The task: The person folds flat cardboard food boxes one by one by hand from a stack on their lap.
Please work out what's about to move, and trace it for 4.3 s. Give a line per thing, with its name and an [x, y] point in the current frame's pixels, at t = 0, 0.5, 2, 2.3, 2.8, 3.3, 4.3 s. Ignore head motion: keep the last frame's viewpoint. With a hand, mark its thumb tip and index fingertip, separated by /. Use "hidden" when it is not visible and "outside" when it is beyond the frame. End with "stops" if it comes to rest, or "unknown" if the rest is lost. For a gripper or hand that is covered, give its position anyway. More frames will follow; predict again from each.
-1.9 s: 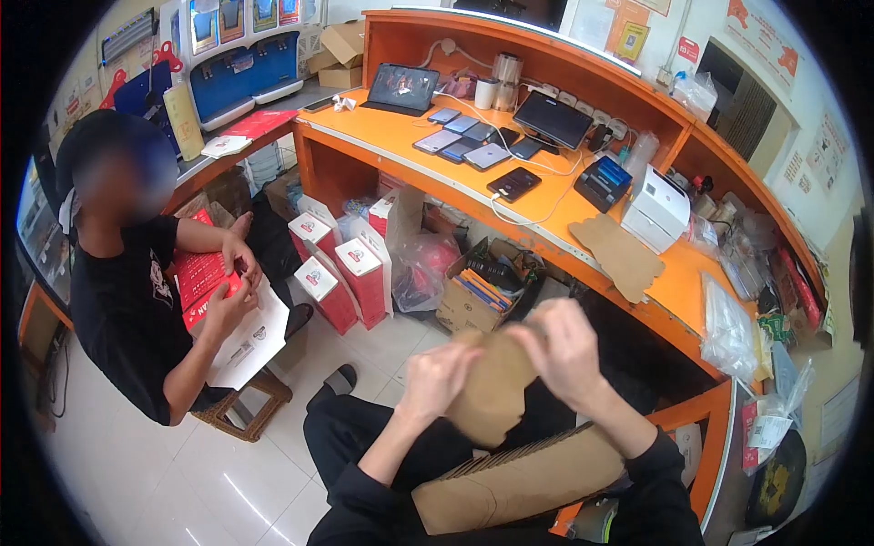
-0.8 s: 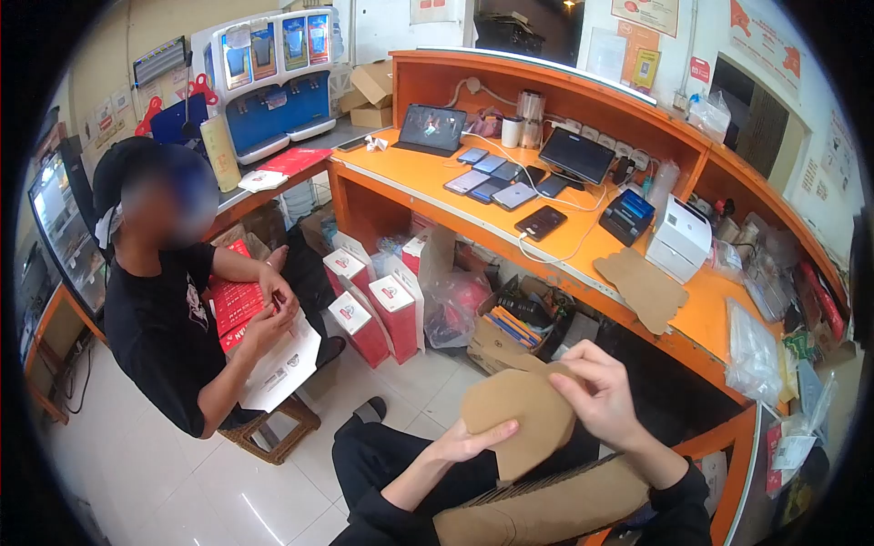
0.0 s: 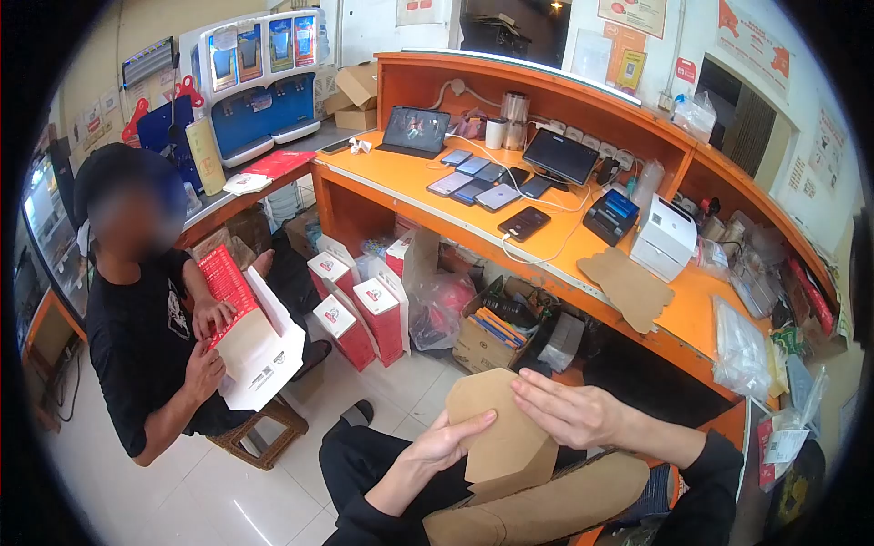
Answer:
brown cardboard food box: [501, 430] [503, 437] [490, 393] [492, 392] [465, 372] [482, 403] [476, 378]
left hand: [491, 414]/[496, 390] [496, 427]/[501, 397] [456, 396]/[475, 373] [469, 433]/[486, 402] [477, 421]/[486, 403] [467, 425]/[495, 412] [491, 424]/[493, 407]
right hand: [543, 413]/[527, 396] [550, 422]/[537, 410] [518, 439]/[513, 434] [531, 454]/[533, 437] [530, 407]/[536, 406] [528, 431]/[541, 400] [536, 407]/[543, 403]

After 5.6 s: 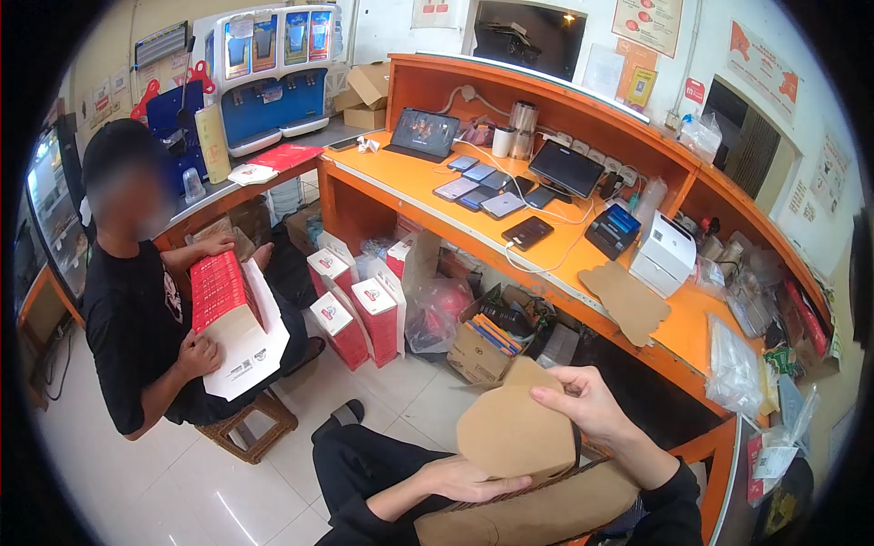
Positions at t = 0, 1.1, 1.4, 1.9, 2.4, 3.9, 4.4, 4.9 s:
brown cardboard food box: [518, 429] [465, 383] [479, 398] [514, 408] [513, 432] [507, 454] [506, 443] [542, 384]
left hand: [526, 484]/[536, 462] [492, 431]/[493, 401] [481, 428]/[502, 414] [521, 451]/[534, 438] [479, 439]/[506, 412] [509, 447]/[519, 428] [513, 468]/[529, 455] [499, 423]/[455, 349]
right hand: [536, 398]/[523, 386] [526, 412]/[544, 408] [521, 442]/[535, 423] [530, 445]/[513, 411] [549, 407]/[548, 396] [549, 443]/[550, 442] [543, 446]/[515, 410] [561, 428]/[571, 331]

